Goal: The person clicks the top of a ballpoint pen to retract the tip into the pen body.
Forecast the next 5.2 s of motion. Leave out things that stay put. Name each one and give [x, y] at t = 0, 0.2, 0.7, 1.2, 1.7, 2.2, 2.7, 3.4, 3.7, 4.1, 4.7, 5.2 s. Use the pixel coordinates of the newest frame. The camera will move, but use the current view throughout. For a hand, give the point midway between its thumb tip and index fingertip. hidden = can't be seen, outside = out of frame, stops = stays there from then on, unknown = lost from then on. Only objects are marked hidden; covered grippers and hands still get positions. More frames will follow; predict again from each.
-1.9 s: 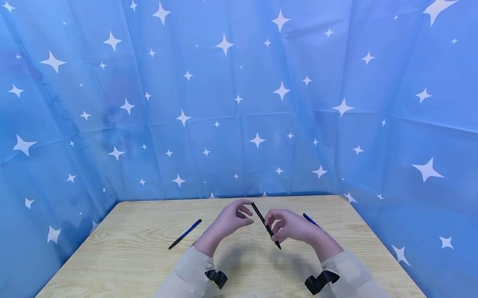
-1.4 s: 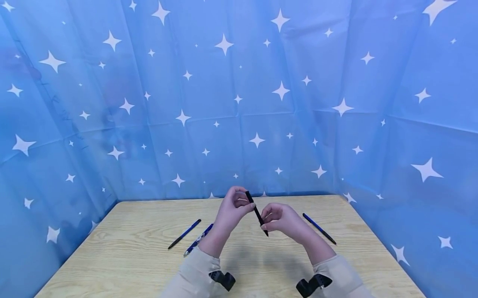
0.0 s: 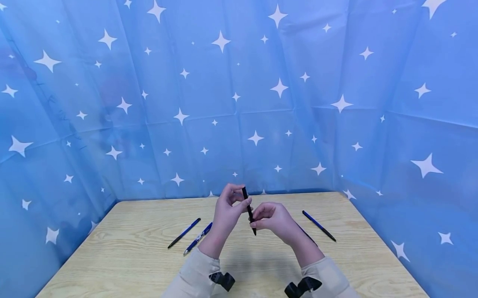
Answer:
black ballpoint pen: [249, 210] [249, 211] [250, 218] [260, 225] [273, 229] [279, 234] [278, 236] stops
blue pen with black grip: [297, 218] [297, 218] [297, 218] [297, 218] [297, 218] [297, 218] [297, 218] [297, 218] [297, 218] [297, 218] [302, 225] [304, 225]
left hand: [255, 193] [254, 194] [252, 199] [248, 206] [242, 221] [240, 235] [240, 244] [242, 242] [249, 240] [258, 239] stops
right hand: [257, 221] [257, 221] [258, 228] [269, 235] [280, 233] [287, 239] [286, 243] [292, 238] [302, 237] [305, 239] stops

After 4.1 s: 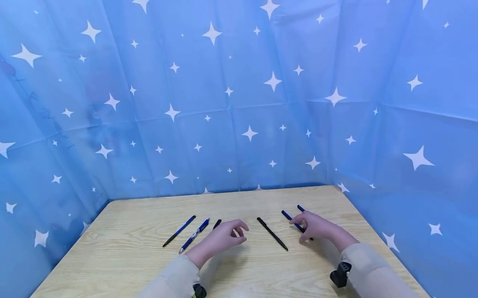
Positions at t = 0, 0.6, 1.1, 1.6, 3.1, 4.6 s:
blue pen with black grip: [296, 224] [296, 227] [297, 227] [287, 233] [251, 215] [249, 213]
left hand: [253, 236] [254, 235] [255, 234] [257, 225] [250, 193] [251, 194]
right hand: [300, 234] [301, 233] [302, 232] [293, 233] [261, 224] [257, 224]

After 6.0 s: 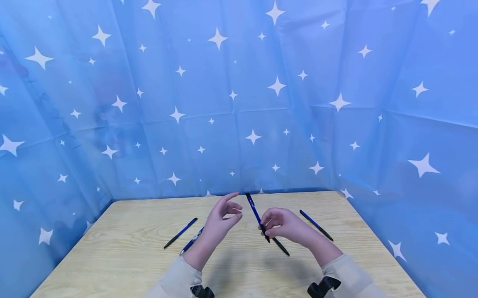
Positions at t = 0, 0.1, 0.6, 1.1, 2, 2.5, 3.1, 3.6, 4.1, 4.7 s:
blue pen with black grip: [258, 218] [262, 217] [279, 221] [291, 223] [290, 225] [294, 232] stops
blue pen with black grip: [317, 225] [317, 225] [317, 225] [317, 225] [317, 225] [317, 225] [317, 225] [311, 221] [311, 224] [303, 223]
left hand: [247, 203] [245, 206] [236, 221] [229, 236] [224, 242] [235, 241] [243, 241] [244, 242] [247, 242] [253, 238]
right hand: [269, 230] [274, 230] [297, 237] [310, 238] [310, 236] [314, 226] [318, 230] [320, 232] [324, 234] [318, 230]

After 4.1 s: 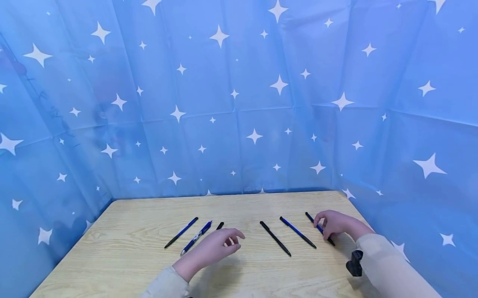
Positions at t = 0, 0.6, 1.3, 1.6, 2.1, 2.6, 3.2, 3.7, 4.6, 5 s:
blue pen with black grip: [320, 229] [314, 230] [282, 229] [271, 235] [264, 234] [254, 231] [254, 229] [252, 228] [252, 227] [268, 225]
left hand: [249, 243] [255, 239] [263, 222] [260, 214] [258, 205] [254, 204] [258, 205] [256, 204] [251, 212] [245, 220]
right hand: [326, 234] [320, 230] [293, 229] [285, 232] [273, 235] [264, 235] [262, 236] [261, 237] [260, 247] [273, 247]

